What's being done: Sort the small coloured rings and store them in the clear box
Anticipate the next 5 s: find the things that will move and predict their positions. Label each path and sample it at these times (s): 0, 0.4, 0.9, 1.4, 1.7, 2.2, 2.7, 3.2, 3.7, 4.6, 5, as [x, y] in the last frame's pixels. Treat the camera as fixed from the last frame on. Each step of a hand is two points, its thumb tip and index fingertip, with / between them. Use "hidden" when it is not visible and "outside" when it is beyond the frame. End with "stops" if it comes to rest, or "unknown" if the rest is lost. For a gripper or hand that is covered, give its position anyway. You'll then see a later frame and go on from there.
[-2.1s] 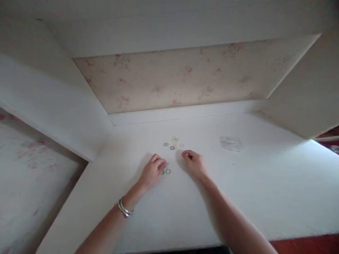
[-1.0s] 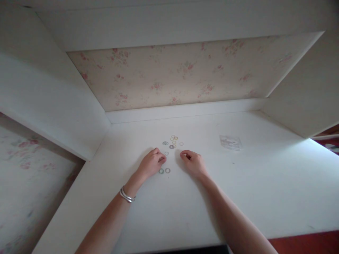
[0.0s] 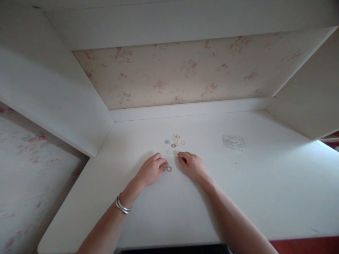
pink ring: [168, 152] [168, 152] [173, 161] [168, 169] [169, 168] [169, 168] [169, 168] hidden hidden hidden hidden
pink ring: [183, 143] [183, 143] [183, 143] [183, 143] [183, 143] [183, 143] [179, 147] [169, 169] stops
purple ring: [173, 145] [173, 145] [173, 145] [173, 145] [173, 145] [173, 145] [173, 145] [173, 145] [173, 145] [172, 146] [176, 156]
left hand: [167, 164]/[168, 167] [155, 154]/[157, 154] [155, 154]/[157, 154] [156, 154]/[157, 154] [157, 154]/[158, 154] [183, 145]/[183, 144] [178, 148]/[179, 150] [167, 169]/[169, 171] [162, 161]/[164, 163] [156, 159]/[158, 160] [156, 159]/[159, 161]
right hand: [180, 157]/[177, 155] [171, 159]/[170, 156] [175, 161]/[174, 164] [170, 169]/[168, 172] [175, 162]/[173, 164] [191, 146]/[189, 147] [189, 146]/[187, 147] [186, 147]/[185, 148] [185, 149]/[183, 150] [175, 148]/[172, 149] [176, 156]/[174, 157]

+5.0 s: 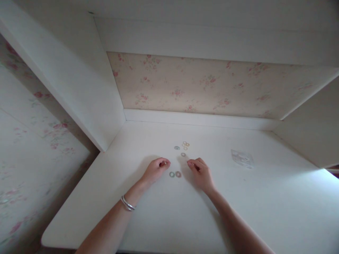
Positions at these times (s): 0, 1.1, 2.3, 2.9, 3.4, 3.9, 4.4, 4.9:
purple ring: [187, 163] [178, 177] [178, 177] [178, 177] [178, 177] [178, 176] [179, 175] [177, 162]
purple ring: [183, 155] [183, 155] [185, 155] [181, 165] [179, 174] [180, 174] [180, 174] [178, 160]
left hand: [170, 163]/[171, 165] [171, 162]/[171, 163] [186, 154]/[186, 156] [182, 164]/[181, 165] [181, 181]/[179, 181] [179, 180]/[180, 181] [178, 175]/[180, 175] [178, 163]/[178, 164]
right hand: [190, 163]/[186, 163] [193, 169]/[189, 169] [195, 167]/[190, 167] stops

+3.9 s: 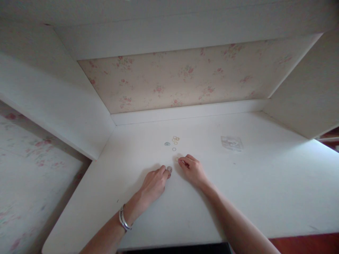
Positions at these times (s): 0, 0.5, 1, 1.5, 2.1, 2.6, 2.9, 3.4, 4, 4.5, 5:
purple ring: [169, 171] [169, 170] [167, 158] stops
purple ring: [169, 169] [169, 169] [167, 156] stops
yellow ring: [177, 159] [177, 159] [177, 159] [177, 159] [176, 164] [174, 168] stops
left hand: [168, 175]/[170, 176] [167, 170]/[169, 170] [166, 158]/[167, 160] [159, 155]/[161, 156] [155, 158]/[157, 159] [156, 153]/[158, 153] [174, 144]/[174, 144] [177, 143]/[176, 144] [173, 145]/[175, 146] [175, 140]/[176, 140] [178, 143]/[178, 146]
right hand: [181, 161]/[178, 162] [182, 159]/[178, 161] [181, 160]/[178, 161] [182, 160]/[179, 161] [177, 164]/[176, 166] [179, 162]/[177, 163] [186, 155]/[183, 156] [185, 154]/[183, 156] [180, 164]/[176, 165] [181, 168]/[176, 169] [185, 163]/[179, 165]

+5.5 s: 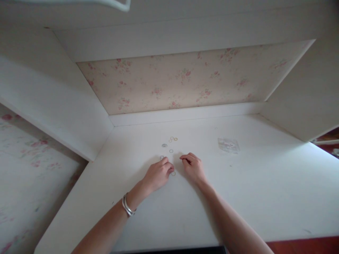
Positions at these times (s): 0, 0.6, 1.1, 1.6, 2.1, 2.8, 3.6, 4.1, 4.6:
yellow ring: [175, 139] [175, 139] [175, 139] [175, 139] [175, 139] [172, 163] [172, 170] stops
left hand: [173, 169]/[173, 171] [174, 174]/[173, 176] [168, 169]/[171, 168] [149, 166]/[152, 165] [148, 167]/[151, 168] [149, 166]/[152, 167] [157, 161]/[159, 161] [171, 142]/[171, 142] [169, 146]/[169, 148]
right hand: [185, 159]/[180, 160] [185, 160]/[179, 160] [185, 160]/[179, 160] [181, 149]/[178, 147] [175, 140]/[175, 144] [174, 164]/[172, 166] [181, 164]/[178, 165] [184, 160]/[181, 162] [184, 160]/[181, 163]

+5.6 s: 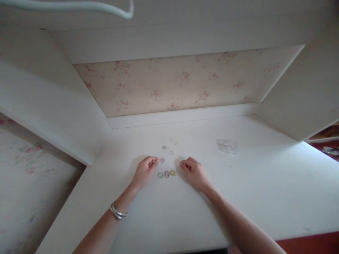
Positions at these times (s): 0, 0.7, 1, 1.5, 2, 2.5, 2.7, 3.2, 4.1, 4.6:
yellow ring: [175, 143] [178, 148] [182, 156] [171, 173] [171, 173] [171, 173] [171, 173] [171, 173] hidden hidden
blue ring: [171, 153] [171, 153] [171, 153] [171, 153] [171, 153] [170, 153] [172, 155] [179, 170] stops
left hand: [159, 160]/[160, 161] [153, 164]/[155, 165] [152, 164]/[155, 165] [153, 165]/[156, 165] [153, 165]/[156, 165] [153, 165]/[157, 166] [154, 165]/[157, 166] [154, 165]/[157, 166] [163, 154]/[164, 153] [165, 149]/[166, 150]
right hand: [182, 163]/[180, 165] [179, 149]/[179, 151] [183, 156]/[182, 159] [173, 172]/[172, 174] [174, 157]/[173, 158] [170, 153]/[172, 156] [172, 154]/[172, 156] [179, 170]/[178, 172] [187, 167]/[184, 169] [188, 167]/[185, 168]

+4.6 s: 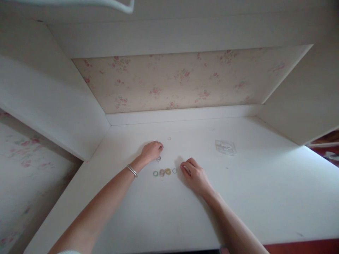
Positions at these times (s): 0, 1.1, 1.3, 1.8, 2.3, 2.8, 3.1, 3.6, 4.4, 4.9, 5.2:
blue ring: [162, 147] [175, 168] [175, 170] [175, 169] [175, 169] [175, 169] [175, 169] [175, 169] [175, 169] hidden hidden
pale pink ring: [169, 138] [169, 138] [169, 138] [169, 138] [170, 139] [172, 151] [161, 172] stops
blue ring: hidden [159, 147] [159, 147] [159, 147] [159, 147] [159, 147] [159, 147] [159, 147] [160, 148] [174, 168] [174, 170]
left hand: [162, 148]/[163, 149] [173, 167]/[176, 170] [173, 169]/[175, 172] [155, 159]/[156, 159] [150, 163]/[152, 163] stops
right hand: [184, 167]/[180, 167] [185, 165]/[182, 166] [184, 165]/[181, 166] [182, 159]/[180, 160] [169, 142]/[169, 143] [171, 150]/[171, 154] [162, 170]/[161, 174] [161, 167]/[160, 171] [160, 149]/[160, 152] [175, 167]/[173, 170] [175, 172]/[174, 174]

